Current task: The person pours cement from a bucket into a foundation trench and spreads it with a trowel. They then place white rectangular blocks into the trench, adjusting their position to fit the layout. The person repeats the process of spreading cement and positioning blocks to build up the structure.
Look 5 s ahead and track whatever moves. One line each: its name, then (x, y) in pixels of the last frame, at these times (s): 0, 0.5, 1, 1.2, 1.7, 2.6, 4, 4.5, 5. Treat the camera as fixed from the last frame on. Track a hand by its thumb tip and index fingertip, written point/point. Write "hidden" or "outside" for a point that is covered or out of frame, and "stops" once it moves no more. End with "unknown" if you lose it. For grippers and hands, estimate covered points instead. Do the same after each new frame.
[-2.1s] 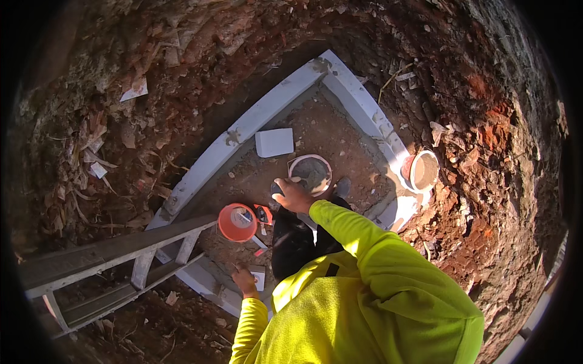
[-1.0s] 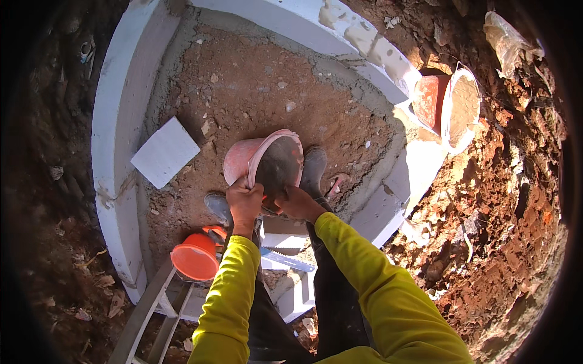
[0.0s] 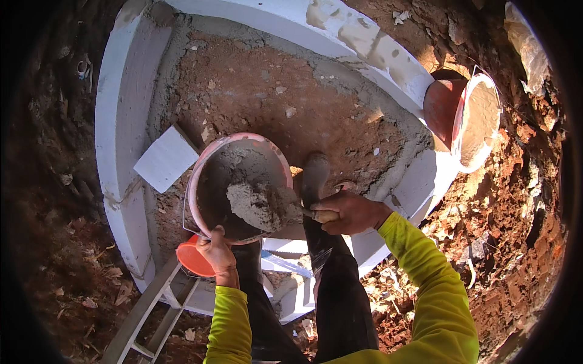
pinkish-orange cement bucket: (240, 188) (244, 185) (251, 175) (248, 174) (226, 186) (127, 200) (134, 140) (76, 156) (92, 143)
wooden-handled trowel: (281, 209) (315, 83) (398, 109) (392, 128) (271, 172) (238, 124) (218, 110) (221, 155) (168, 154)
left hand: (217, 225)/(219, 232) (229, 222)/(229, 225) (227, 214)/(227, 216) (227, 212)/(227, 212) (233, 207)/(228, 220) (187, 216)/(189, 221) (191, 181)/(192, 192) (184, 186)/(179, 195) (163, 185)/(162, 192)
right hand: (325, 224)/(313, 205) (329, 115)/(333, 104) (403, 128)/(406, 122) (395, 156)/(398, 146) (314, 187)/(304, 169) (296, 156)/(295, 140) (278, 145)/(268, 127) (258, 173)/(247, 146) (231, 182)/(221, 164)

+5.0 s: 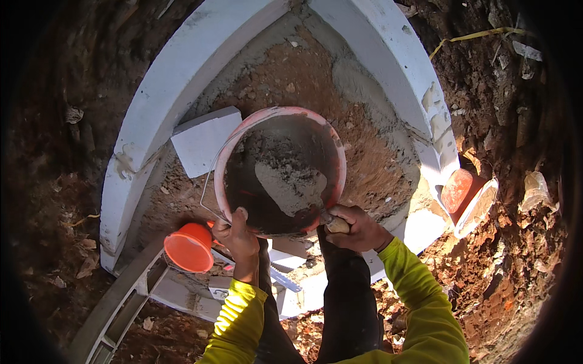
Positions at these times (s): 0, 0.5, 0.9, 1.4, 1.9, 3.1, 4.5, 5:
pinkish-orange cement bucket: (281, 171) (279, 162) (272, 158) (261, 163) (270, 161) (263, 150) (201, 279) (207, 327)
wooden-handled trowel: (304, 198) (325, 54) (382, 90) (287, 176) (311, 137) (307, 15) (258, 226) (292, 214)
left hand: (243, 210)/(244, 219) (249, 195)/(249, 215) (245, 194)/(245, 212) (243, 198)/(238, 212) (256, 204)/(251, 213) (236, 187)/(239, 206) (172, 314)/(163, 327) (210, 360)/outside
right hand: (328, 232)/(323, 214) (337, 81)/(346, 79) (379, 120)/(387, 117) (320, 189)/(312, 169) (329, 175)/(322, 149) (311, 40)/(323, 43) (319, 301)/(306, 269) (312, 268)/(304, 235)

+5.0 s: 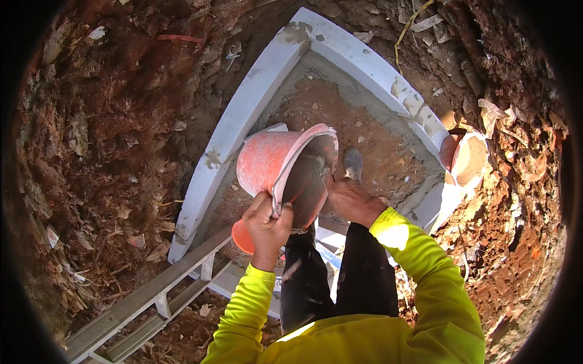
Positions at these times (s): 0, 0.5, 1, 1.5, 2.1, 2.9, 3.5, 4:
pinkish-orange cement bucket: (288, 173) (299, 161) (288, 198) (297, 195) (302, 197) (305, 191) (319, 186) (339, 186)
wooden-handled trowel: (321, 167) (315, 167) (316, 70) (393, 123) (420, 161) (431, 175) (403, 140) (385, 170)
left hand: (284, 203)/(273, 213) (268, 188)/(269, 199) (268, 219)/(273, 224) (273, 212)/(275, 222) (278, 207)/(277, 218) (285, 198)/(280, 209) (300, 192)/(294, 202) (307, 203)/(305, 215)
right hand: (334, 195)/(328, 177) (348, 203)/(335, 188) (321, 91)/(327, 87) (394, 141)/(397, 135) (414, 176)/(416, 176) (428, 180)/(423, 180) (393, 152)/(390, 152) (382, 210)/(380, 193)

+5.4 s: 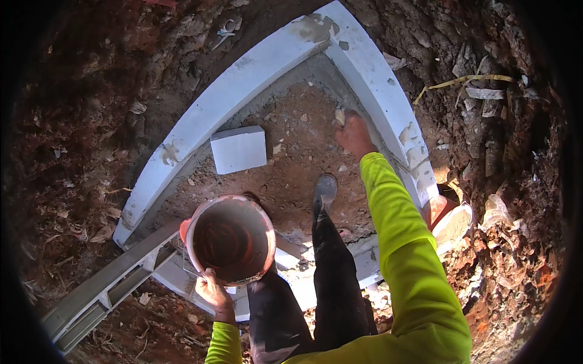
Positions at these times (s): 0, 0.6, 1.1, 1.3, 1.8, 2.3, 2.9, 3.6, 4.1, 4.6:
pinkish-orange cement bucket: (230, 240) (237, 241) (227, 253) (230, 258) (256, 262) (297, 334) hidden hidden hidden hidden
wooden-handled trowel: (335, 96) (381, 133) (406, 111) (402, 130) (434, 250) (442, 242) stops
left hand: (207, 267)/(215, 277) (209, 271)/(214, 282) (197, 281)/(204, 285) (201, 283)/(206, 283) (215, 293)/(219, 287) (230, 361)/outside unknown
right hand: (339, 122)/(344, 115) (372, 161)/(375, 157) (405, 142)/(413, 137) (398, 161)/(403, 156) (410, 270)/(410, 265) (398, 305)/(422, 285) unknown

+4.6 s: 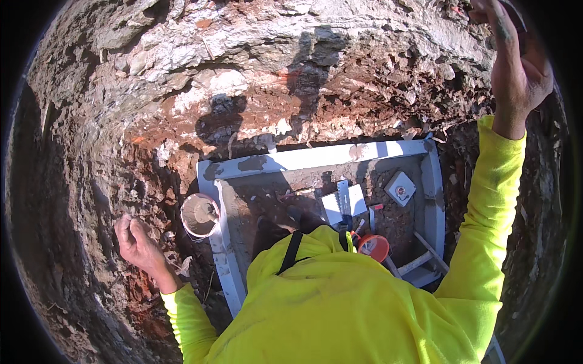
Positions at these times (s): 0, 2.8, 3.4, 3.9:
left hand: (132, 223)/(130, 216) (324, 107)/(361, 91) (237, 257)/(245, 241) (251, 272)/(266, 264)

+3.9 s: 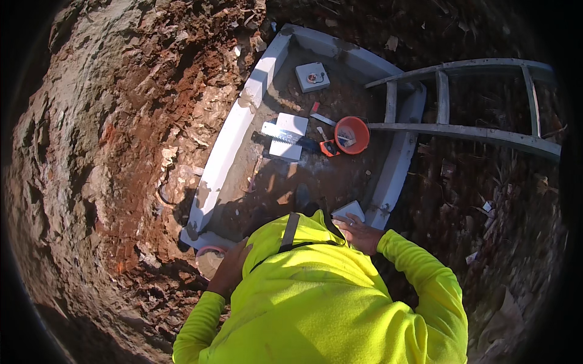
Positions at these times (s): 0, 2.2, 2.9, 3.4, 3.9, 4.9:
right hand: (350, 242)/(334, 225) (346, 244)/(332, 221) (347, 247)/(332, 223) (346, 254)/(330, 226) (346, 258)/(330, 224) (359, 254)/(341, 225)

